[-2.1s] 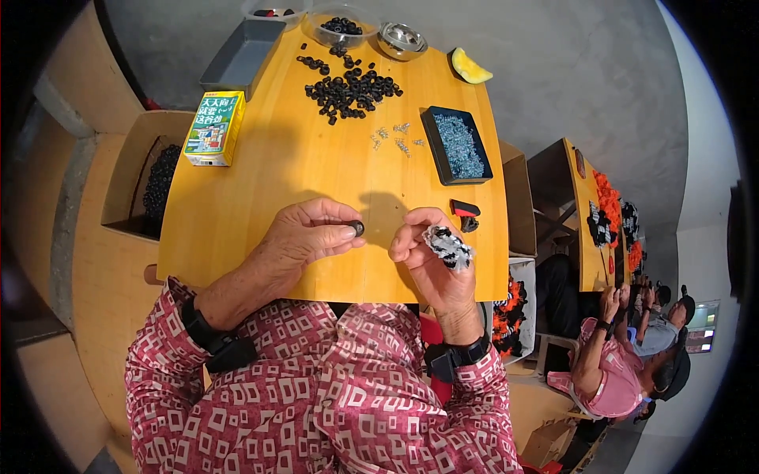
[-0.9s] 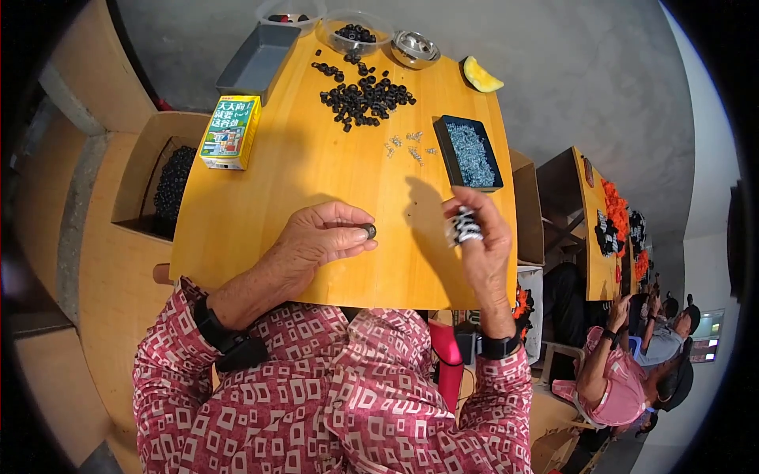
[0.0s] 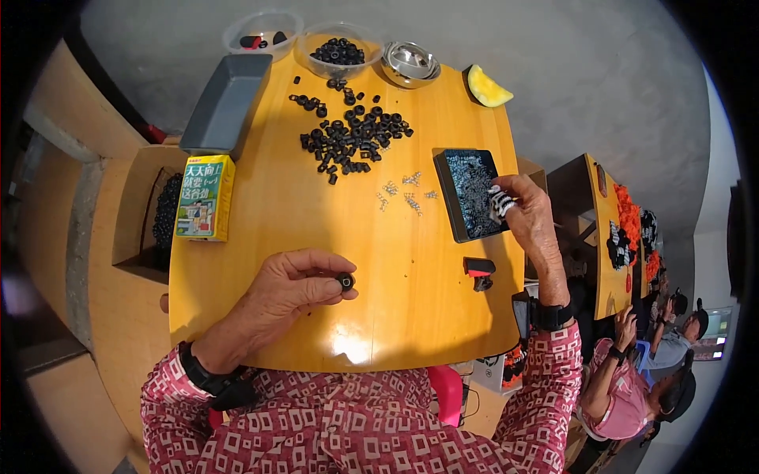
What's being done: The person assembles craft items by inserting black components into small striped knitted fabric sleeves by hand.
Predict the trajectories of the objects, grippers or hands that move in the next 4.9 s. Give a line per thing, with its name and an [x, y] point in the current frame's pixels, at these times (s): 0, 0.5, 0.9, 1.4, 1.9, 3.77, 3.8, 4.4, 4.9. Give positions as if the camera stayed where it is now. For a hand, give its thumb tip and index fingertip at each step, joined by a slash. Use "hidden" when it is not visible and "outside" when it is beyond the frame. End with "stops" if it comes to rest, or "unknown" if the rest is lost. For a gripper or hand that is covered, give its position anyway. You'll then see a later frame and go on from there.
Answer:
black plastic ring housing: [345, 282] [355, 263] [361, 271] [357, 270] [361, 269] [362, 268] [363, 269] [360, 269] [354, 255]
small black plastic plunger: hidden hidden hidden hidden hidden [405, 142] [405, 142] [394, 184] [381, 229]
left hand: [336, 283]/[346, 266] [349, 264]/[355, 253] [355, 277]/[362, 265] [349, 276]/[358, 264] [354, 273]/[361, 261] [352, 272]/[361, 260] [352, 273]/[361, 261] [350, 273]/[361, 261] [344, 259]/[352, 245]
right hand: [509, 202]/[499, 183] [487, 198]/[474, 175] [436, 187]/[425, 172] [429, 202]/[429, 192] [417, 259]/[415, 237] [498, 187]/[480, 138] [496, 176]/[478, 132] [431, 146]/[424, 135] [396, 242]/[399, 222]

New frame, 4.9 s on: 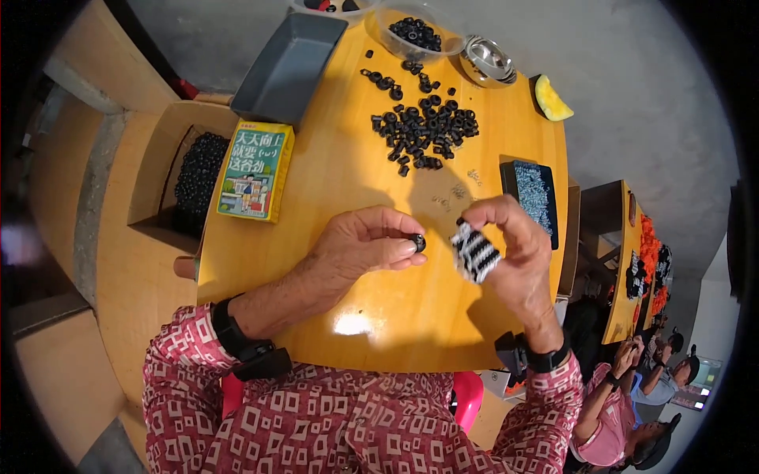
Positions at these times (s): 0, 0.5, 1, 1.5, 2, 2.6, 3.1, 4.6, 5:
black plastic ring housing: [417, 243] [419, 240] [417, 239] [418, 242] [425, 251] [432, 265] stops
small black plastic plunger: [460, 222] [426, 254] [421, 258] [422, 262] [439, 266] [445, 270] [443, 273] hidden hidden
left hand: [408, 246]/[416, 232] [411, 246]/[418, 231] [409, 250]/[416, 229] [413, 255]/[418, 234] [416, 257]/[427, 239] [421, 272]/[435, 255] [422, 273]/[436, 258] [415, 270]/[426, 262] [414, 271]/[421, 262]
right hand: [463, 237]/[471, 217] [443, 278]/[436, 249] [435, 278]/[432, 236] [435, 282]/[434, 253] [446, 287]/[450, 257] [459, 292]/[455, 261] [455, 297]/[454, 265] [435, 286]/[440, 252] [447, 289]/[442, 257]

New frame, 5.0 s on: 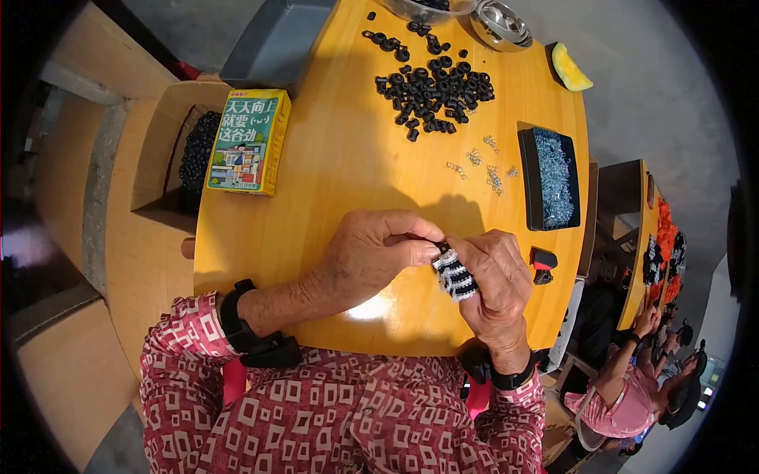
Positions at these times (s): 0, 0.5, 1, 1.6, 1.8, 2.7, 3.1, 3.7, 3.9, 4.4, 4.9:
left hand: [426, 252]/[434, 242] [429, 259]/[442, 244] [435, 268]/[448, 250] [436, 268]/[451, 249] [435, 269]/[450, 250] [431, 258]/[443, 234] [430, 264]/[444, 238] [438, 254]/[443, 230] [440, 253]/[448, 238] [443, 248]/[446, 250] [444, 247]/[446, 248]
right hand: [461, 272]/[456, 237] [462, 275]/[458, 244] [465, 283]/[463, 252] [464, 277]/[468, 254] [462, 277]/[465, 254] [456, 279]/[453, 246] [456, 282]/[450, 260] [447, 265]/[463, 238] [447, 260]/[464, 235] [443, 265]/[459, 231] [453, 264]/[470, 236]

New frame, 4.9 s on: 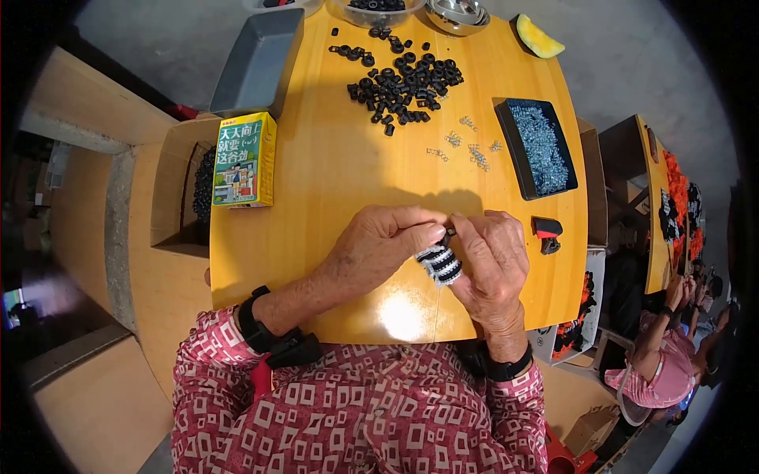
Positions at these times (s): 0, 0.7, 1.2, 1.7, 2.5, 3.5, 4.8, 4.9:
black plastic ring housing: [442, 236] [440, 237] [442, 239] [437, 235] [436, 241] [445, 245] [455, 266] [457, 268]
left hand: [437, 232]/[441, 235] [432, 244]/[437, 242] [433, 244]/[436, 239] [431, 243]/[433, 236] [427, 248]/[430, 242] [437, 258]/[445, 244] [448, 279]/[454, 273] [450, 279]/[455, 273]
right hand: [450, 248]/[460, 218] [451, 256]/[458, 227] [457, 261]/[462, 237] [455, 256]/[457, 234] [454, 254]/[458, 250] [455, 256]/[466, 246] [469, 281]/[474, 265] [472, 282]/[477, 272]

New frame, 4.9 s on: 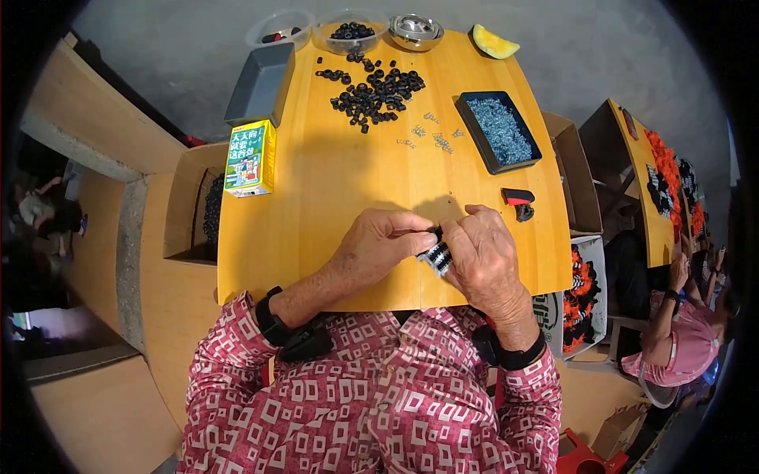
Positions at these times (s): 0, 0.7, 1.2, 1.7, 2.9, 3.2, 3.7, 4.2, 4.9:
black plastic ring housing: [434, 232] [433, 228] [431, 225] [437, 225] [443, 238] [438, 248] [444, 243] [450, 238] [437, 235]
left hand: [428, 241]/[434, 239] [430, 197]/[446, 202] [426, 227]/[431, 228] [430, 229]/[438, 226] [433, 243]/[440, 241] [433, 218]/[440, 224] [451, 222]/[472, 217] [428, 226]/[439, 227] [429, 245]/[437, 239]
right hand: [450, 243]/[450, 229] [434, 248]/[433, 224] [441, 241]/[443, 213] [446, 239]/[448, 212] [449, 253]/[455, 234] [443, 253]/[454, 247] [426, 266]/[432, 250] [453, 248]/[462, 236] [454, 261]/[450, 232]

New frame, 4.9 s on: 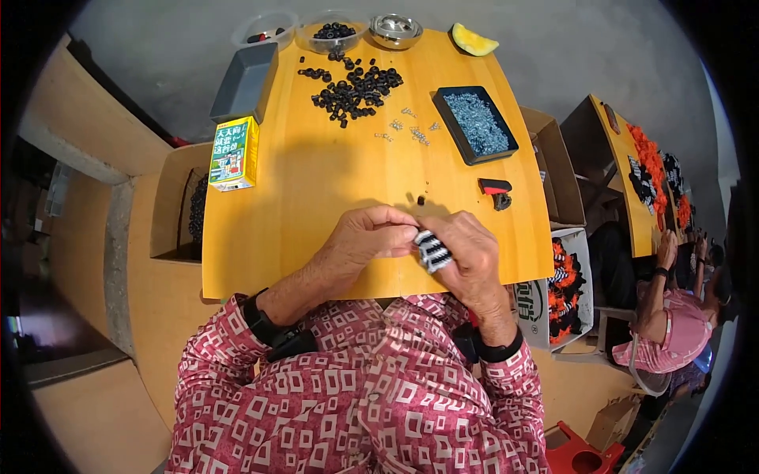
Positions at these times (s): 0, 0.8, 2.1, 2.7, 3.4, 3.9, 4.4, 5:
black plastic ring housing: [412, 221] [398, 218] [393, 215] hidden hidden hidden hidden hidden
small dark gray tool: [502, 201] [500, 201] [477, 192] [428, 233] [423, 226] [419, 235] [421, 240] [420, 241]
left hand: [405, 230]/[413, 224] [391, 218]/[400, 213] [387, 209]/[397, 204] [415, 217]/[422, 222] [410, 220]/[416, 229] [411, 224]/[415, 238] [416, 228]/[417, 240] [416, 239]/[419, 244]
right hand: [430, 245]/[424, 216] [523, 210]/[522, 194] [483, 206]/[484, 199] [446, 237]/[439, 231] [436, 237]/[440, 225] [427, 247]/[422, 222] [433, 238]/[428, 221] [427, 244]/[430, 233]

